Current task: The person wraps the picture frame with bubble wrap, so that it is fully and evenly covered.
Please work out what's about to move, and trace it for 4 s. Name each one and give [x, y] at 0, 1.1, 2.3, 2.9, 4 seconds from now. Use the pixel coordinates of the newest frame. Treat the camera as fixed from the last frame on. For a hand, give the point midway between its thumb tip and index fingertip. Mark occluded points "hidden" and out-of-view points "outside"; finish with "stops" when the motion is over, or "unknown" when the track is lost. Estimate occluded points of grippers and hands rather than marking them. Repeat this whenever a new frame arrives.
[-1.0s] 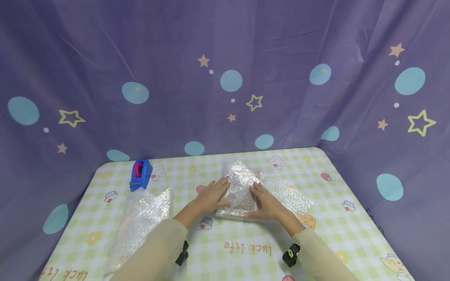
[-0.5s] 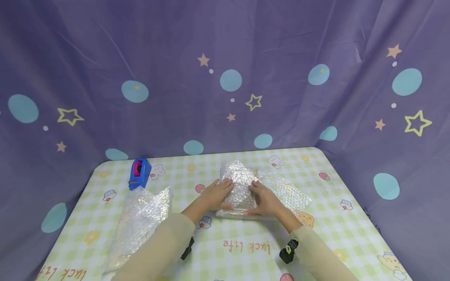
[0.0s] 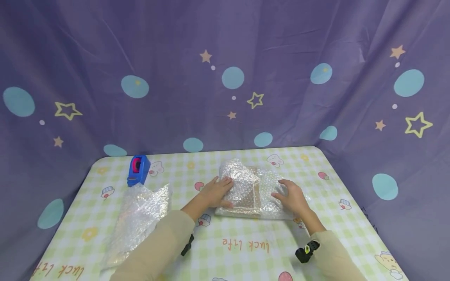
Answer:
bubble wrap sheet: [255, 190] [256, 190] [237, 187] stops
right hand: [271, 188] [294, 187] [227, 192] [226, 193] [232, 196]

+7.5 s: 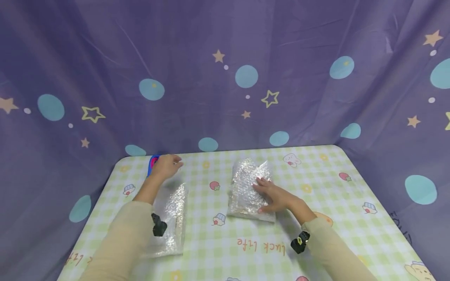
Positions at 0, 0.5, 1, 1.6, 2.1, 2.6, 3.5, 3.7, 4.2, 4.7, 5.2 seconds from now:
left hand: [177, 161] [142, 172] [144, 175] [147, 177] [149, 173] [145, 171] [131, 167] [129, 169] [135, 173] [137, 180] [139, 182]

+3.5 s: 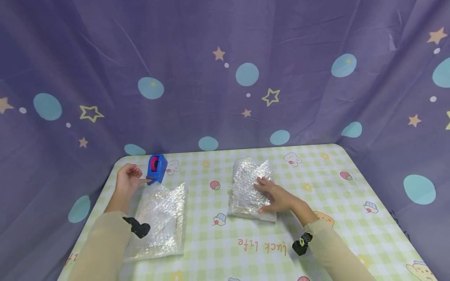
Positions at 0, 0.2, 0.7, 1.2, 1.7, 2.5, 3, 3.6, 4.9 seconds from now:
left hand: [131, 167] [128, 169] [135, 173] [136, 180] [139, 182] [143, 184] [142, 181] [144, 183] [135, 183]

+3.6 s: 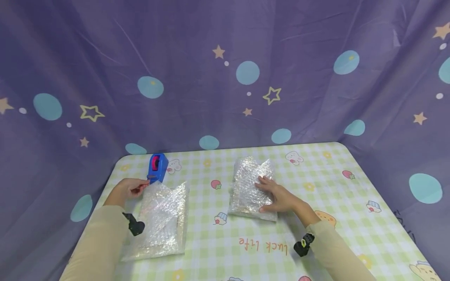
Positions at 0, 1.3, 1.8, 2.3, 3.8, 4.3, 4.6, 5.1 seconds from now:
piece of clear tape: [148, 183] [141, 181] [186, 166] [225, 168] [248, 175] [246, 174] [241, 172] [237, 174]
left hand: [145, 183] [136, 182] [180, 168] [217, 169] [242, 173] [240, 174] [234, 174] [230, 175]

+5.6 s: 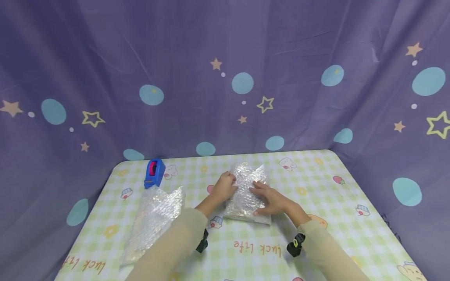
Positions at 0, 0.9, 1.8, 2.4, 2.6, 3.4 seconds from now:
bubble wrap sheet: [247, 194] [248, 193] [248, 194] [248, 192] [248, 192] [229, 185]
wooden picture frame: [247, 197] [248, 197] [248, 198] [248, 196] [247, 196] [229, 188]
left hand: [232, 184] [233, 186] [231, 186] [225, 187] [222, 192] [204, 188]
right hand: [248, 200] [241, 189] [239, 189] [258, 182] [265, 190] [244, 183]

